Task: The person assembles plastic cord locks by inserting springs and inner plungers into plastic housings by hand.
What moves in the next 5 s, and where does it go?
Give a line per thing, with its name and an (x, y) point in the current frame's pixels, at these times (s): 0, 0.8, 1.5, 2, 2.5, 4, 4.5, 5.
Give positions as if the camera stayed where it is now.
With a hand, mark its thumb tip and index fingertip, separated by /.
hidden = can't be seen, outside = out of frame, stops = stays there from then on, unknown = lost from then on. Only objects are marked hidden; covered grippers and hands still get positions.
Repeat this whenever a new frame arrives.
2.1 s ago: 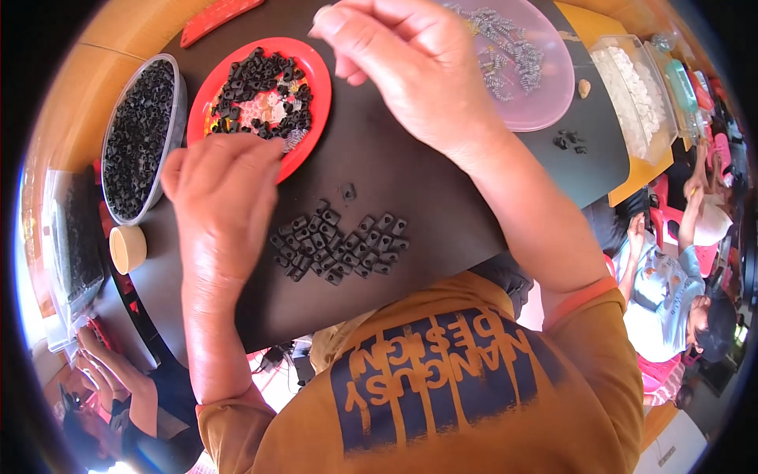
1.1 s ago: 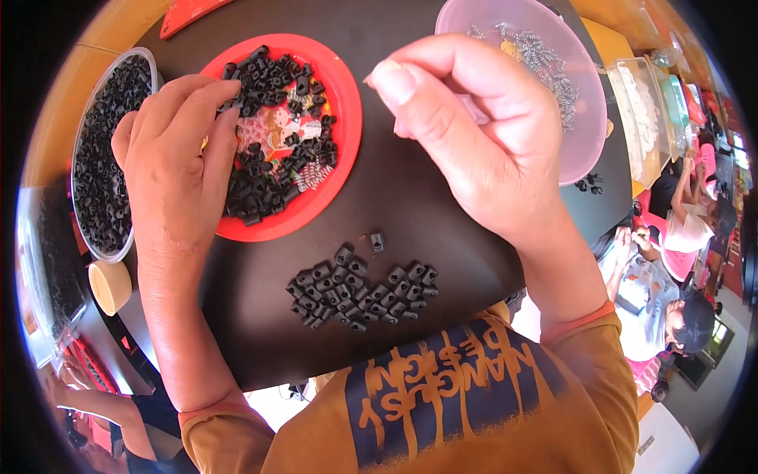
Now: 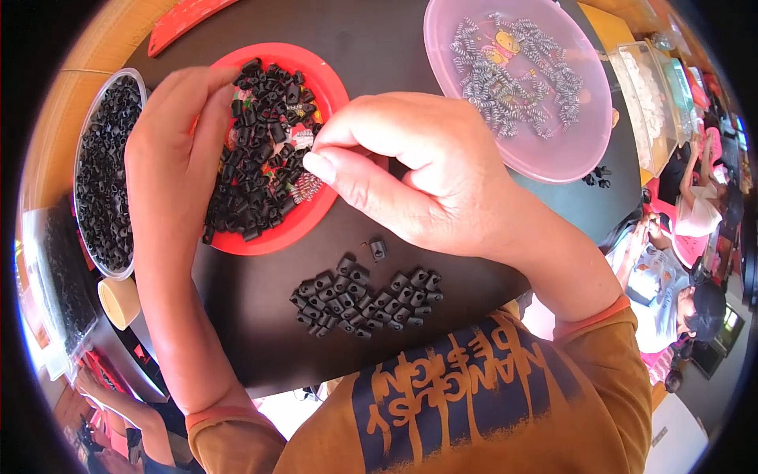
black cord lock housing: hidden hidden (269, 113) (287, 114) (283, 90) (291, 135) (294, 149) (287, 179)
left hand: (222, 91)/(226, 73) (230, 119)/(237, 103) (259, 126)/(267, 107) (258, 105)/(291, 98) (243, 115)/(273, 105) (276, 187)/(276, 170) (278, 184)/(277, 171) (254, 190)/(248, 168)
right hand: (320, 172)/(341, 168) (324, 169)/(332, 156) (322, 147)/(328, 146) (317, 141)/(308, 101) (322, 138)/(333, 120) (300, 153)/(306, 125) (300, 172)/(303, 143) (298, 199)/(302, 168)

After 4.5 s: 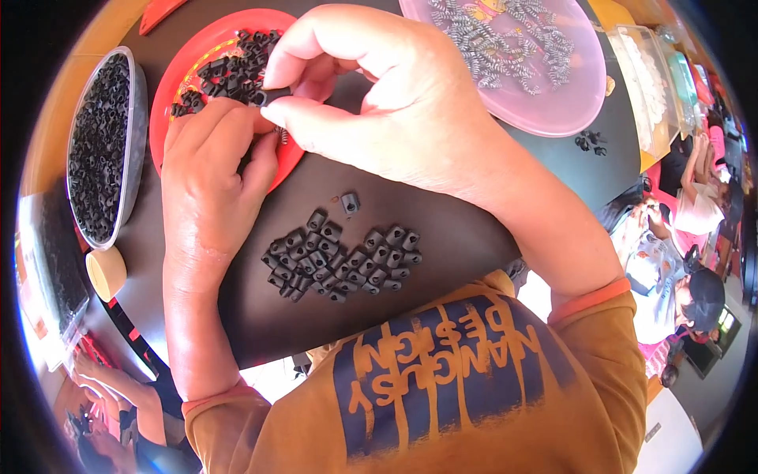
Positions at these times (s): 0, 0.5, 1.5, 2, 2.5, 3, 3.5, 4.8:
black cord lock housing: (276, 95) (267, 124) (261, 145) hidden hidden hidden hidden (245, 90)
small metal spring: hidden (246, 125) (241, 140) hidden hidden hidden hidden hidden
left hand: (264, 142)/(263, 128) (237, 144)/(231, 119) (229, 162)/(227, 131) (199, 149)/(195, 95) (233, 153)/(219, 97) (246, 173)/(231, 142) (196, 133)/(199, 115) (183, 111)/(197, 83)
right hand: (281, 117)/(286, 89) (277, 144)/(283, 112) (281, 149)/(306, 116) (291, 107)/(273, 109) (262, 133)/(239, 141) (246, 168)/(242, 176) (271, 36)/(248, 83) (250, 111)/(258, 118)

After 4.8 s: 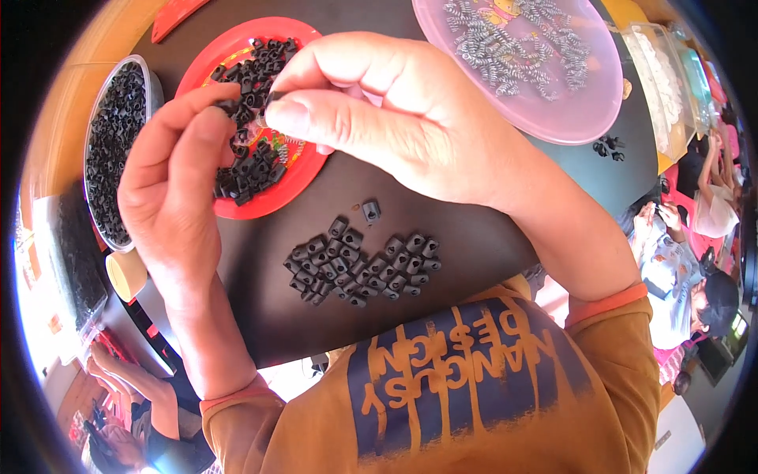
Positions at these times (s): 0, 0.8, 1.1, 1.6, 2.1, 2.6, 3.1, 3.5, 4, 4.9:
black cord lock housing: (275, 100) (277, 145) (278, 146) (276, 155) (266, 149) (256, 142) (259, 152) hidden hidden hidden
black cord lock plunger: (225, 108) (258, 138) (259, 145) (258, 155) hidden hidden hidden hidden hidden hidden
left hand: (211, 118)/(224, 90) (242, 149)/(260, 120) (244, 155)/(251, 131) (242, 169)/(246, 138) (270, 164)/(261, 108) (271, 158)/(250, 102) (267, 156)/(251, 104) (239, 126)/(215, 69) unknown
right hand: (281, 120)/(287, 126) (276, 171)/(314, 142) (278, 176)/(319, 145) (277, 183)/(319, 156) (272, 140)/(282, 166) (271, 133)/(271, 175) (267, 124)/(257, 171) (277, 95)/(287, 140) (323, 64)/(333, 90) (301, 65)/(299, 72)

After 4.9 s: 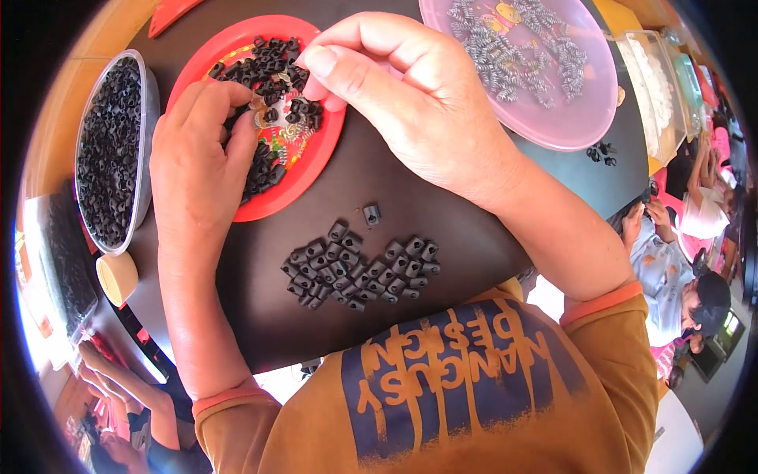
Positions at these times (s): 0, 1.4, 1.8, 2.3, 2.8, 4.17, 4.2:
black cord lock housing: hidden (308, 69) (313, 63) (307, 69) (302, 73) (294, 108) (294, 109)
left hand: (243, 117)/(241, 104) (267, 120)/(267, 106) (259, 119)/(259, 108) (239, 116)/(245, 100) (165, 103)/(212, 81) (233, 119)/(246, 101) (233, 121)/(247, 103)
right hand: (314, 64)/(309, 71) (332, 75)/(335, 104) (327, 70)/(330, 99) (325, 79)/(329, 108) (315, 84)/(316, 108) (312, 125)/(329, 124) (312, 127)/(331, 124)

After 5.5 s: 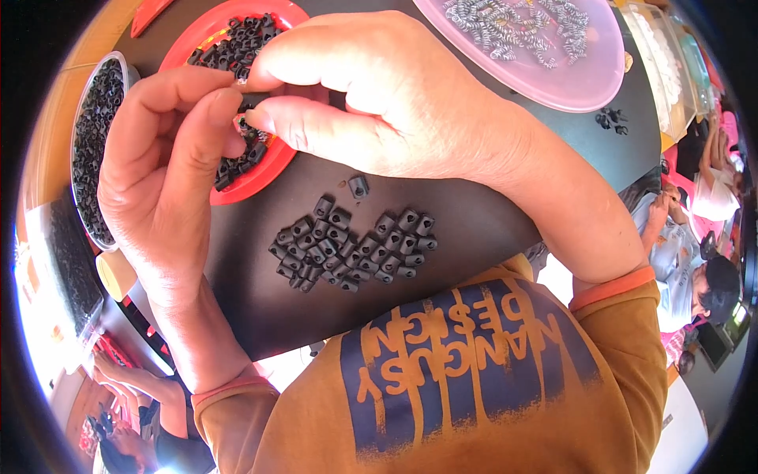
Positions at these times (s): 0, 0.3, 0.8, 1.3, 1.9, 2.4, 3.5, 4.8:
black cord lock housing: (252, 100) (252, 79) (247, 55) (245, 60) (241, 76) (248, 82) (265, 108) hidden
black cord lock plunger: hidden hidden hidden hidden (211, 83) (224, 83) (249, 103) hidden
left hand: (222, 103)/(221, 76) (195, 101)/(222, 67) (197, 119)/(208, 97) (238, 126)/(247, 107) (181, 125)/(201, 71) (189, 111)/(219, 61) (231, 117)/(241, 87) (244, 141)/(230, 81)
right hand: (268, 132)/(289, 113) (265, 110)/(262, 94) (272, 55)/(253, 90) (270, 60)/(277, 99) (260, 81)/(277, 111) (257, 109)/(253, 100) (276, 139)/(300, 119) (243, 130)/(256, 148)

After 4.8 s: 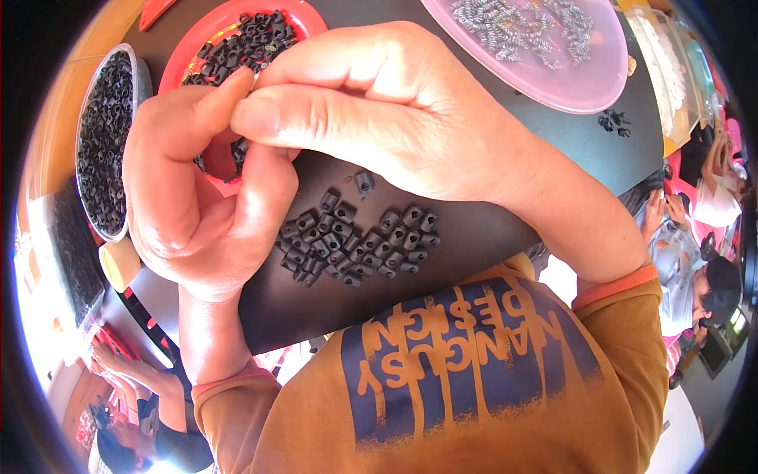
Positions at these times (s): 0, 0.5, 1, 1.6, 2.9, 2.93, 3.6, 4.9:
black cord lock housing: hidden (246, 116) outside hidden hidden hidden hidden hidden
right hand: (254, 120)/(266, 139) (264, 99)/(257, 147) (252, 96)/(277, 119) (249, 45)/(251, 60) (224, 72)/(241, 79) (219, 75)/(238, 82) (200, 94)/(205, 89) (299, 141)/(304, 120)

